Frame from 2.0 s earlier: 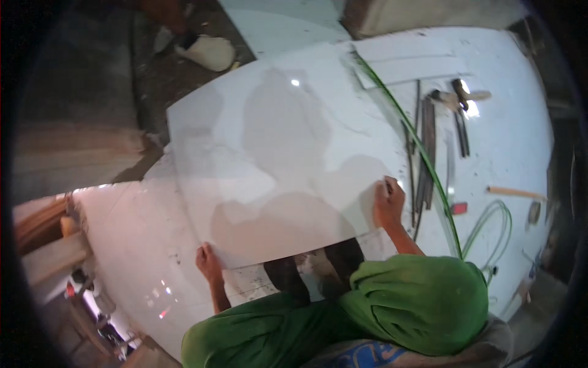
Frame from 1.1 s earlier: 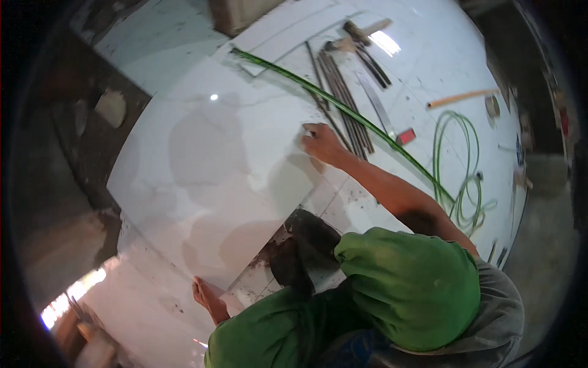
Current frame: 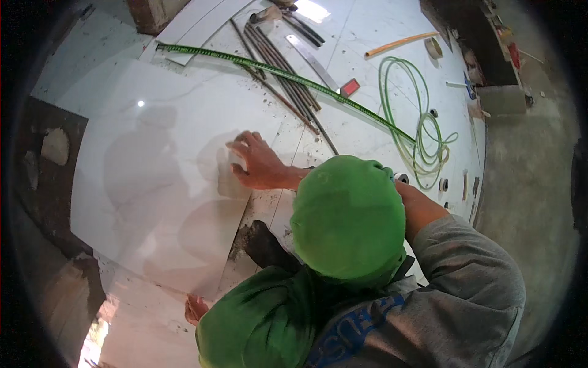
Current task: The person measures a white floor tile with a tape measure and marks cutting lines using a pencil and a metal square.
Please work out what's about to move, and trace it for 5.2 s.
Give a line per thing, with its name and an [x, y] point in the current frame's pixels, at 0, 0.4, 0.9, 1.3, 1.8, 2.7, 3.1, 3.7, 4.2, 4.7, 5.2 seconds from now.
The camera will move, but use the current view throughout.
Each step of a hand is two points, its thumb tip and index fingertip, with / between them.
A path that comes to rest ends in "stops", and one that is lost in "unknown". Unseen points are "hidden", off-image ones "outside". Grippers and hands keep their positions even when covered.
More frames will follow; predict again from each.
metal try square with red handle: [319, 70] [319, 70] [319, 70] [326, 73] [301, 95] [227, 170] [199, 261] [205, 269] stops
green measuring tape strip: [299, 79] [299, 79] [331, 72] [345, 47] [243, 189] stops
left hand: [185, 299]/[190, 296] [160, 277]/[158, 275] [221, 199]/[214, 196] [256, 248]/[248, 246] [300, 272]/[299, 265] [273, 252]/[273, 249] [233, 279]/[233, 266] [230, 289]/[233, 283] [228, 286]/[234, 283] stops
right hand: [235, 166]/[230, 145] [325, 100]/[325, 82] [355, 88]/[351, 83] [349, 76]/[347, 69] [331, 83]/[333, 73] [252, 171]/[248, 170] [207, 259]/[206, 257] [235, 269]/[241, 268] [233, 267]/[238, 268] [229, 267]/[238, 269] [228, 264]/[236, 267]

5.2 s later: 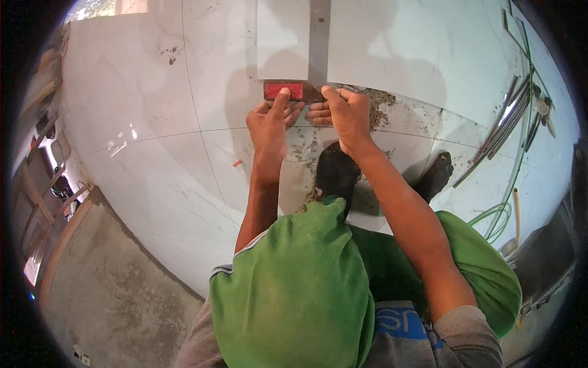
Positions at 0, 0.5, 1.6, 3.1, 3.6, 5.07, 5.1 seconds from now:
metal try square with red handle: [319, 51] [316, 51] [316, 51] [316, 50] [316, 49] [307, 36] [305, 30]
left hand: [287, 91]/[286, 96] [284, 92]/[285, 96] [282, 92]/[284, 101] [271, 92]/[273, 100] [272, 94]/[274, 99] [299, 65]/[308, 41] [297, 66]/[307, 41]
right hand: [326, 88]/[318, 100] [324, 87]/[318, 101] [327, 35]/[347, 48] [328, 34]/[347, 47] [327, 33]/[351, 46] [317, 38]/[330, 46] [319, 37]/[330, 45]

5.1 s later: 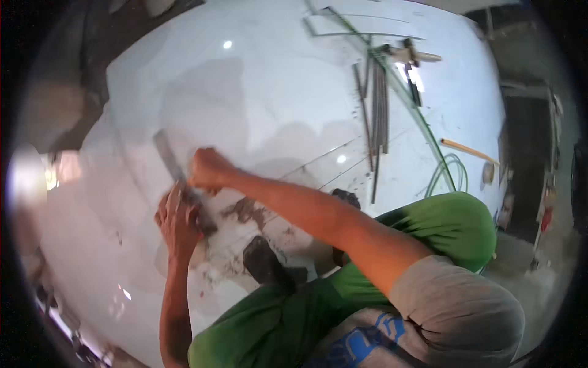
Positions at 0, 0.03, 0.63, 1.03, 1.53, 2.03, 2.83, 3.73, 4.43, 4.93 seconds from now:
metal try square with red handle: [184, 186] [180, 182] [174, 183] [177, 189] [171, 196] [181, 193] [186, 184] [186, 186] [190, 190] [195, 194]
thin marking pencil: hidden hidden hidden hidden hidden hidden [238, 20] [236, 31] [223, 160] [234, 192]
left hand: [192, 210]/[185, 191] [190, 211]/[185, 191] [187, 214]/[180, 187] [186, 219]/[179, 188] [181, 216]/[170, 190] [187, 216]/[177, 192] [190, 207]/[180, 188] [194, 215]/[188, 193] [191, 206]/[184, 185] [187, 197]/[183, 184]
right hand: [191, 181]/[203, 181] [192, 181]/[203, 181] [325, 131]/[324, 126] [303, 187]/[307, 184] [323, 182]/[319, 197] [325, 180]/[325, 195] [322, 167]/[323, 178] [239, 26]/[245, 20] [236, 150]/[239, 148] [254, 189]/[245, 189]

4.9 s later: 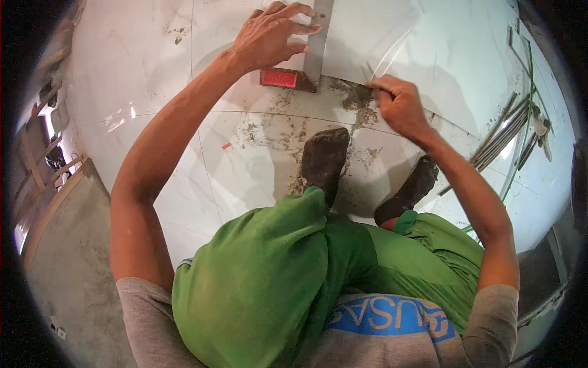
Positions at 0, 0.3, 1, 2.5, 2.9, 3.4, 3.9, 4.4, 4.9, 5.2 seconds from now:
thin marking pencil: [371, 74] [335, 89] [315, 92] [310, 87] [326, 101] [342, 44] [334, 41] [326, 60] [342, 40] [332, 36]
right hand: [379, 89]/[369, 82] [334, 105]/[330, 95] [305, 96]/[313, 91] [310, 97]/[313, 97] [324, 108]/[328, 99] [344, 55]/[342, 59] [333, 49]/[336, 56] [322, 78]/[328, 75] [338, 49]/[340, 53] [329, 45]/[333, 49]

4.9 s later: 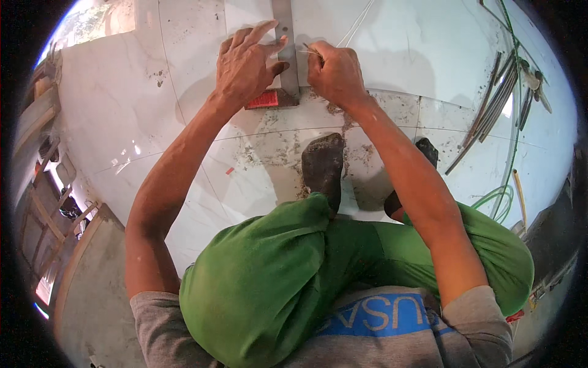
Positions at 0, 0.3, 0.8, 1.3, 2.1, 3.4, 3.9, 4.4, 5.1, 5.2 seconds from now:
metal try square with red handle: [288, 57] [287, 58] [285, 59] [288, 56] [287, 56] [232, 101] [164, 114] [242, 30] [256, 39] [256, 41]
thin marking pencil: [311, 50] [301, 48] [302, 102] [302, 48] [347, 100] hidden hidden hidden hidden hidden
left hand: [284, 64]/[285, 41] [283, 64]/[285, 42] [278, 65]/[276, 47] [281, 62]/[284, 40] [287, 70]/[281, 41] [276, 127]/[261, 126] [210, 112]/[205, 119] [213, 58]/[203, 66] [227, 57]/[211, 56] [221, 60]/[209, 58]
right hand: [311, 57]/[314, 60] [302, 55]/[307, 57] [307, 110]/[310, 106] [303, 54]/[309, 57] [355, 109]/[363, 106] [545, 75]/[546, 74] [496, 21]/[509, 31] outside/[382, 6] [318, 41]/[306, 23] [321, 45]/[308, 27]

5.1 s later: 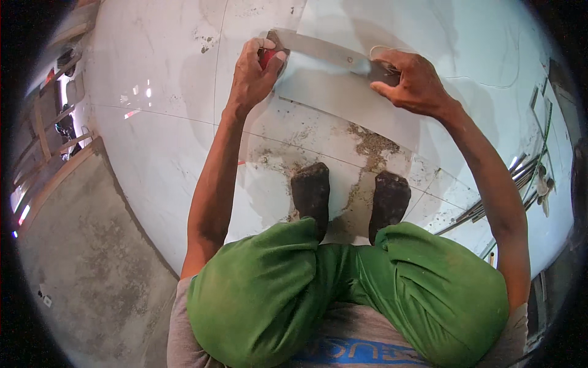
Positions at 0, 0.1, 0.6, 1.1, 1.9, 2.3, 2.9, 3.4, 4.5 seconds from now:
metal try square with red handle: [322, 51] [321, 53] [323, 75] [323, 77] [326, 78] [324, 76] [325, 75] [324, 75] [329, 77]
left hand: [285, 54]/[270, 44] [279, 54]/[267, 46] [275, 73]/[267, 68] [271, 78]/[266, 72] [268, 76]/[267, 70] [269, 75]/[265, 70] [272, 74]/[266, 71] [270, 74]/[264, 69] [289, 68]/[270, 75]
right hand: [379, 82]/[375, 59] [379, 87]/[376, 63] [376, 113]/[379, 89] [391, 118]/[397, 98] stops

